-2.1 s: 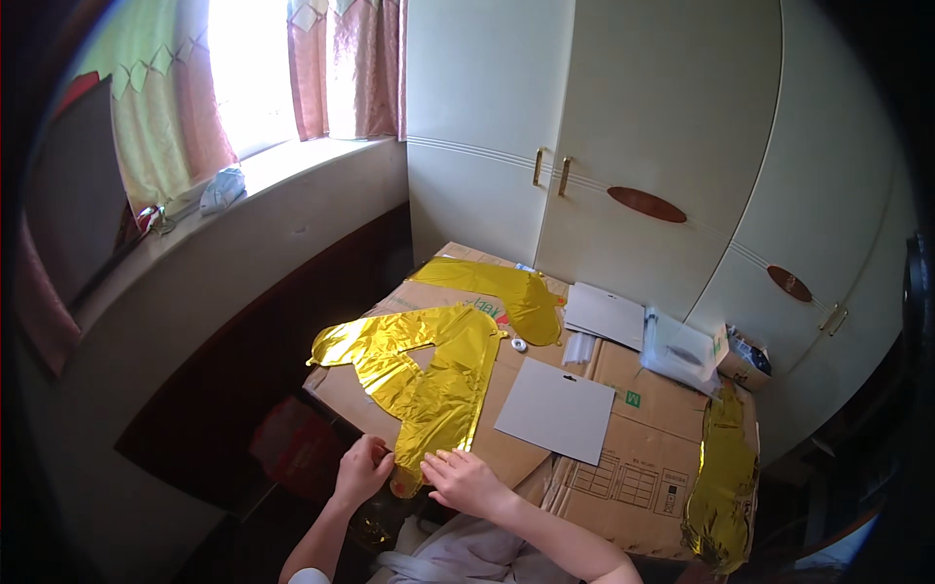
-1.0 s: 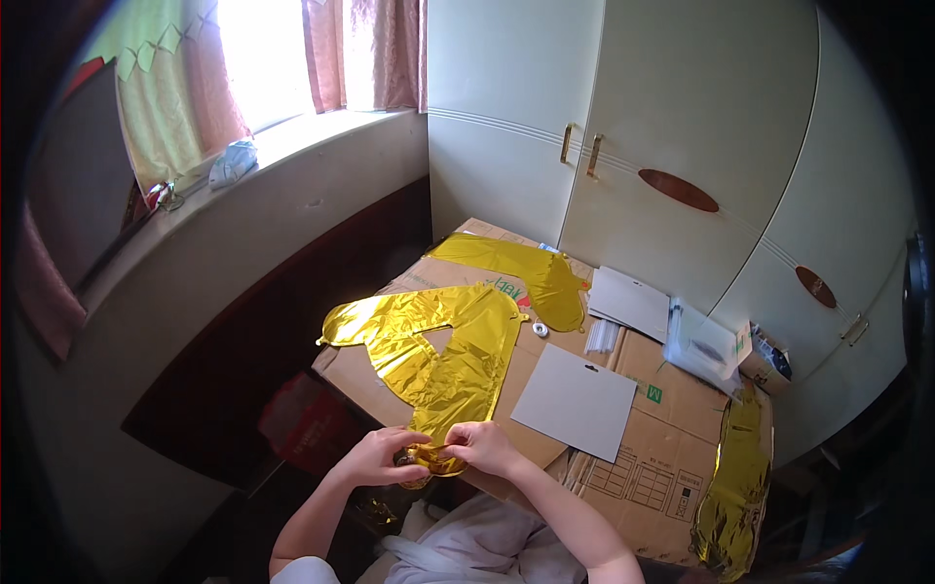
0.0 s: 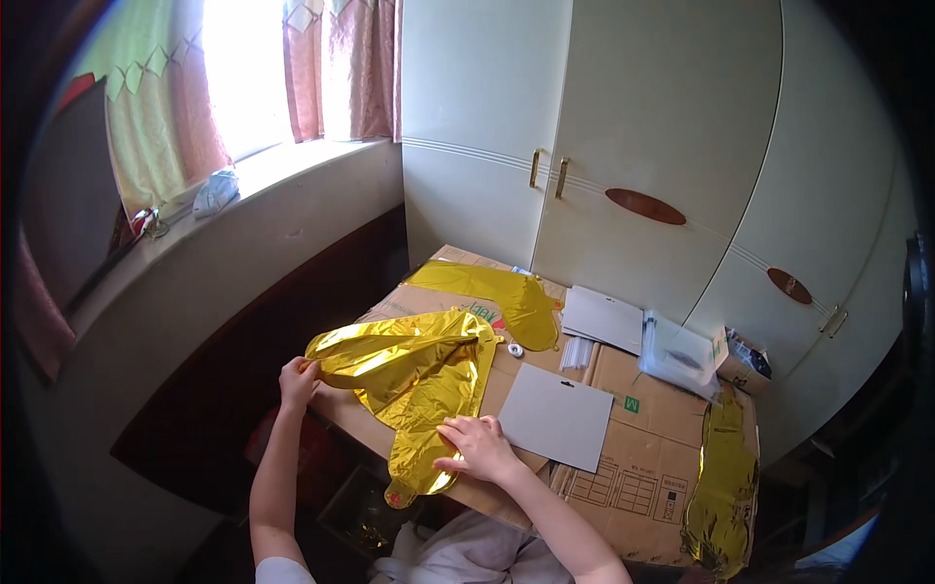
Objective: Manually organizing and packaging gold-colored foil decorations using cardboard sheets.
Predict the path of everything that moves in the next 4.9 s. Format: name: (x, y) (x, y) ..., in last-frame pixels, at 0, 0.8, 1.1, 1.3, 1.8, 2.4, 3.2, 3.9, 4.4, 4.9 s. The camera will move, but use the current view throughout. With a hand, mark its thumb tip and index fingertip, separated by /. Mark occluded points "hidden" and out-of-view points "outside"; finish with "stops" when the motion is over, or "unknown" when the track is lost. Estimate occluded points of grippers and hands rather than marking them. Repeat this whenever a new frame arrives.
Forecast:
gold foil letter A balloon: (416, 372) (416, 365) (418, 369) (421, 367) (373, 345) (235, 344) (208, 283) (580, 457) (610, 464) (596, 459)
left hand: (314, 361)/(313, 362) (471, 348)/(465, 344) (463, 341)/(456, 336) (457, 328)/(449, 323) (345, 283)/(336, 283) (181, 291)/(178, 297) (172, 178)/(178, 185) (643, 395)/(637, 400) (546, 408)/(548, 367) (535, 394)/(528, 374)
right hand: (436, 462)/(442, 425) (452, 383)/(457, 363) (451, 381)/(457, 359) (451, 379)/(458, 355) (449, 381)/(458, 355) (449, 381)/(458, 355) (450, 365)/(469, 337) (632, 496)/(672, 462) (627, 527)/(654, 493) (551, 538)/(569, 504)

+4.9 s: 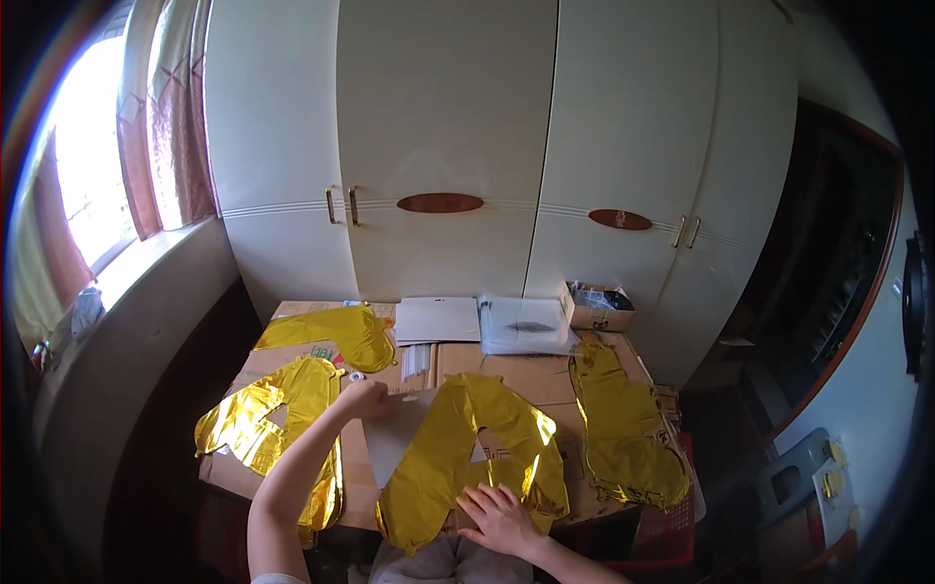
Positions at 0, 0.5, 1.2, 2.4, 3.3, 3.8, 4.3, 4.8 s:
white cardboard sheet with hang hole: (394, 432) (368, 393) (444, 427) (415, 323) (441, 320) stops
left hand: (392, 411)/(381, 395) (341, 373)/(330, 368) (396, 452)/(397, 443) (384, 284)/(390, 284) (491, 359)/(498, 341) (563, 465)/(572, 447) (534, 358)/(533, 335) (549, 351)/(542, 320)
right hand: (461, 533)/(461, 498) (435, 521)/(429, 512) (482, 522)/(483, 497) (465, 514)/(470, 482) (597, 478)/(610, 455) (597, 481)/(604, 464) (601, 488)/(602, 467) (611, 479)/(615, 479)

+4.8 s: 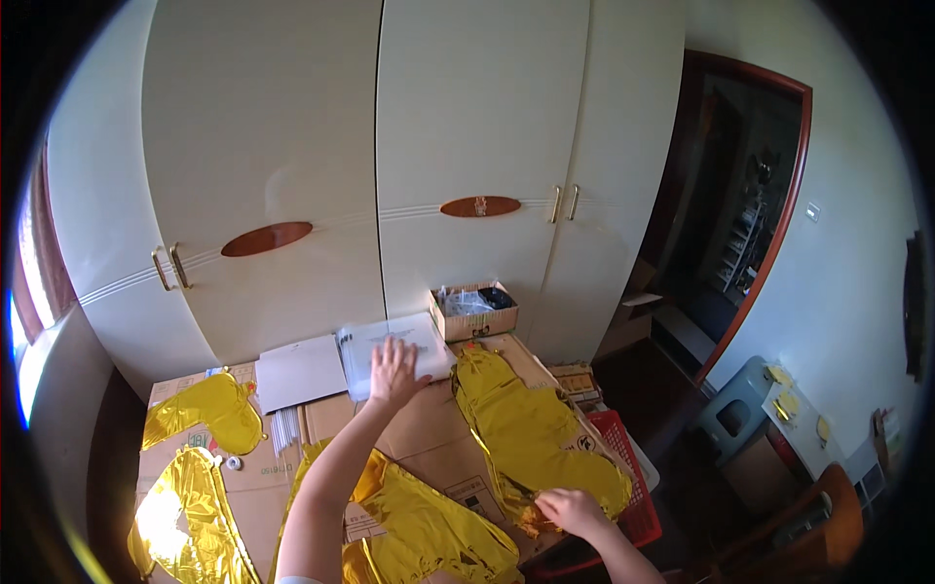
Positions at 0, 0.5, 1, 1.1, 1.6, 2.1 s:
rounded gold foil balloon: (533, 435) (533, 435) (550, 418) (567, 379) (642, 298) (543, 475)
left hand: (429, 375)/(412, 343) (521, 489)/(520, 469) (520, 448)/(510, 406) (518, 448)/(509, 405) (518, 445)/(509, 406) (493, 405)/(539, 428)
right hand: (540, 504)/(544, 502) (542, 489)/(549, 487) (604, 418)/(607, 424) (630, 373)/(633, 379) (711, 247)/(712, 242) (543, 567)/(536, 561)

